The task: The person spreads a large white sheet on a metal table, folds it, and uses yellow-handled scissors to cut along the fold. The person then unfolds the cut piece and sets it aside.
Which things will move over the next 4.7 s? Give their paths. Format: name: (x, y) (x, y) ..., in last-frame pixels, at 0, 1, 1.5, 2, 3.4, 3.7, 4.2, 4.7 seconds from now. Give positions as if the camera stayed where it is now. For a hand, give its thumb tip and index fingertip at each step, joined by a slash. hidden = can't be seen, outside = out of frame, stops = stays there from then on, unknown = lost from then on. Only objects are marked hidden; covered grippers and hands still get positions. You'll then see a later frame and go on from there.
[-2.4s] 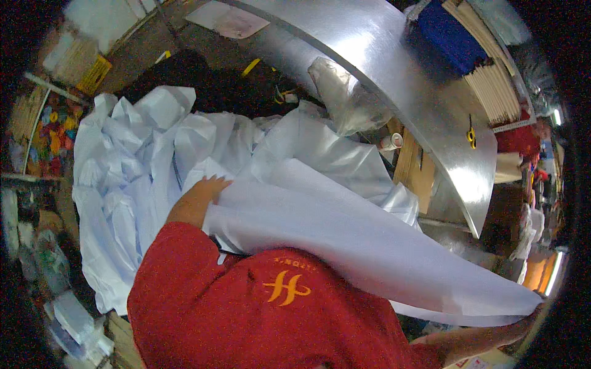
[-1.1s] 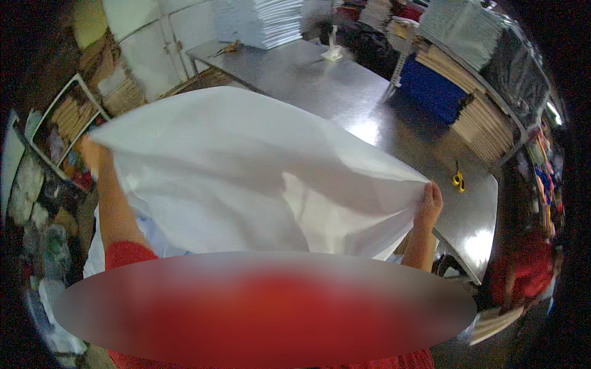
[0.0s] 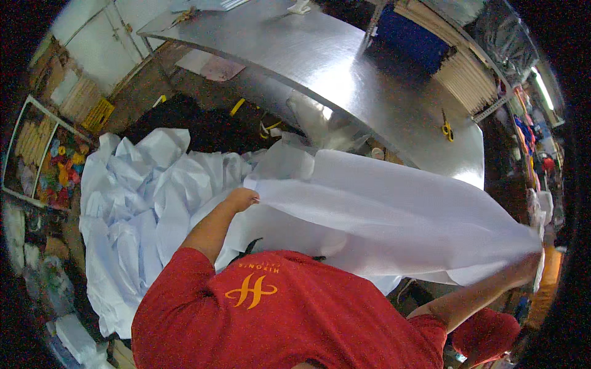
large white sheet: (379, 214) (254, 191) (295, 223) (311, 222) (301, 168) (277, 166) (283, 184) (260, 187)
left hand: (256, 201)/(258, 200) (250, 207)/(247, 202) (308, 183)/(309, 178) (325, 186)/(327, 184) (235, 70)/(237, 67) (193, 93)/(195, 89) (206, 115)/(209, 111) (206, 116)/(209, 112)
right hand: (537, 234)/(533, 225) (309, 159)/(309, 157) (317, 183)/(315, 179) (335, 189)/(332, 186) (273, 242)/(266, 226) (306, 170)/(304, 156) (436, 102)/(450, 80) (398, 147)/(402, 135)

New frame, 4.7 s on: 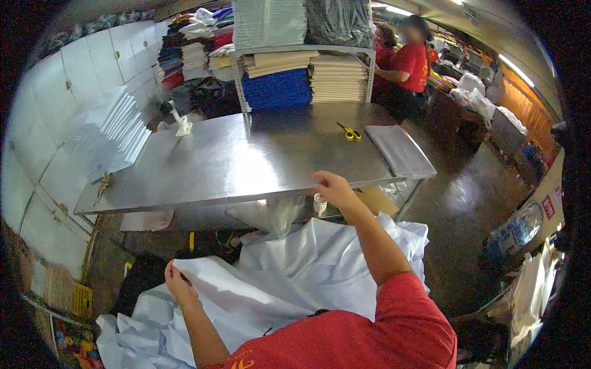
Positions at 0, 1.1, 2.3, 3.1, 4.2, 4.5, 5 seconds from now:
large white sheet: (249, 291) (285, 229) (306, 222) (300, 240) (255, 303) (263, 272) (279, 255)
left hand: (173, 264)/(173, 260) (240, 193)/(239, 191) (237, 191)/(236, 190) (239, 217)/(235, 215) (248, 312)/(243, 316) (261, 315)/(258, 315) (305, 298)/(293, 293)
right hand: (317, 186)/(314, 175) (380, 163)/(387, 156) (345, 63)/(343, 56) (249, 215)/(245, 215) (185, 257)/(185, 254) (229, 177)/(231, 177) (266, 144)/(269, 143)

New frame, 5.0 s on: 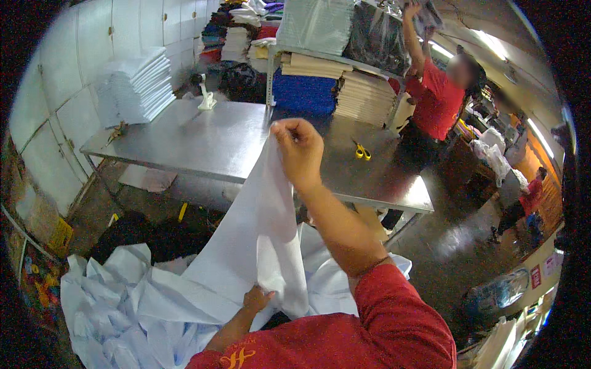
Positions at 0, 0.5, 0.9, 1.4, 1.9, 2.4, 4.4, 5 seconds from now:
large white sheet: (259, 240) (262, 211) (278, 229) (312, 246) (253, 263) (278, 256) (303, 82) (278, 155)
left hand: (272, 294)/(262, 286) (184, 275)/(186, 271) (227, 280)/(221, 282) (252, 331)/(247, 328) (106, 272)/(100, 267) (121, 250)/(118, 246) (145, 26)/(144, 29) (158, 142)/(156, 143)
right hand: (275, 128)/(278, 128) (293, 94)/(293, 94) (364, 50)/(366, 50) (436, 85)/(439, 88) (440, 149)/(435, 152) (446, 168)/(441, 172) (457, 83)/(456, 80) (329, 200)/(328, 201)

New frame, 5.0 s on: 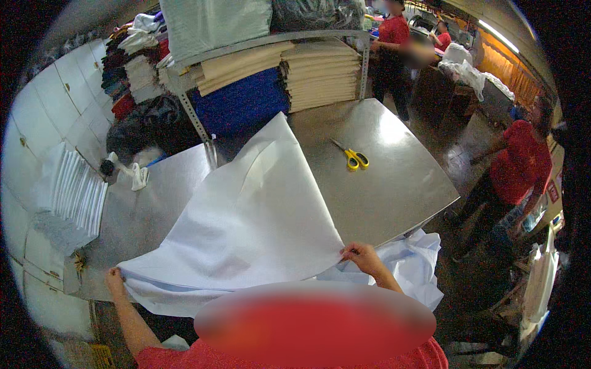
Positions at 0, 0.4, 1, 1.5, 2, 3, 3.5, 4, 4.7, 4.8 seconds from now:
large white sheet: (254, 221) (262, 210) (256, 190) (201, 220) (211, 208) (223, 194) (256, 146) (239, 123) (244, 200) (243, 201)
left hand: (118, 268)/(117, 269) (224, 258)/(221, 255) (225, 188)/(224, 189) (189, 304)/(188, 297) (219, 254)/(216, 252) (168, 200)/(168, 196) (150, 122)/(150, 120) (82, 146)/(82, 141) (122, 234)/(120, 232) (121, 235)/(119, 233)
right hand: (345, 254)/(344, 254) (356, 242)/(358, 242) (239, 268)/(234, 257) (213, 238)/(210, 225) (213, 232)/(217, 225) (290, 195)/(291, 194) (395, 91)/(393, 92) (500, 189)/(498, 187) (327, 273)/(330, 269) (323, 272)/(327, 268)

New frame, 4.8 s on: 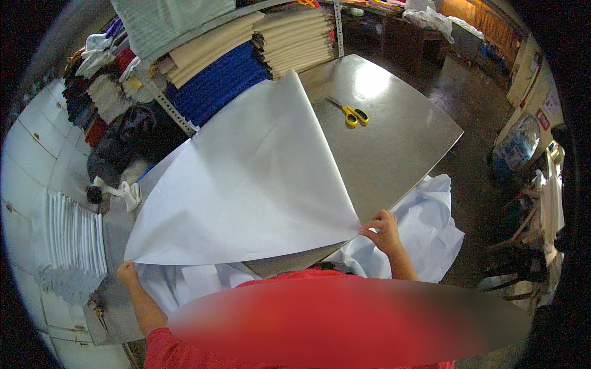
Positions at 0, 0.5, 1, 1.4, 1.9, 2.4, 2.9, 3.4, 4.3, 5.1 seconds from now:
large white sheet: (254, 184) (243, 189) (241, 175) (248, 169) (249, 172) (261, 172) (256, 170) (253, 166) (286, 149) (259, 172)
left hand: (132, 263)/(129, 262) (133, 268)/(131, 267) (318, 176)/(319, 162) (326, 160)/(320, 144) (326, 148)/(320, 133) (332, 162)/(326, 147) (326, 145)/(323, 131) (324, 113)/(317, 103) (303, 95)/(301, 83) (327, 151)/(327, 135)
right hand: (360, 235)/(363, 229) (317, 204)/(321, 183) (316, 208)/(322, 184) unknown

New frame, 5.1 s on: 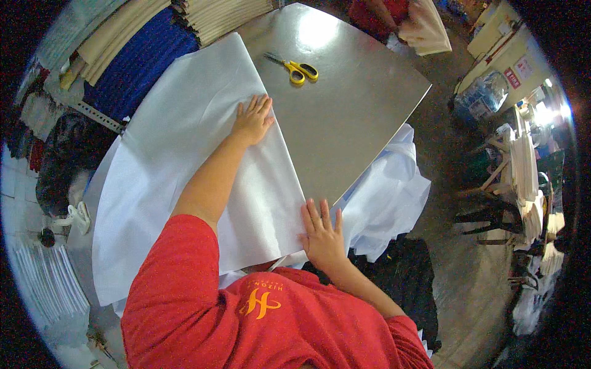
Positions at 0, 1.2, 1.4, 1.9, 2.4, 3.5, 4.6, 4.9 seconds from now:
large white sheet: (194, 161) (181, 154) (181, 145) (184, 157) (192, 181) (195, 195) (193, 214) (197, 208)
yellow-handled scissors: (295, 69) (295, 69) (295, 69) (324, 130) (340, 247) (315, 262) (311, 283) (311, 273)
left hand: (271, 118)/(268, 99) (248, 93)/(243, 78) (250, 89)/(245, 74) (291, 216)/(291, 207) (285, 212)/(282, 208) (293, 230)/(293, 226) (285, 248)/(286, 247) (290, 258)/(291, 257)
right hand: (301, 235)/(306, 209) (326, 197)/(325, 177) (315, 94)/(313, 83) (331, 145)/(337, 137) (344, 260)/(330, 245) (320, 264)/(302, 262) (319, 289)/(298, 282) (319, 280)/(299, 277)

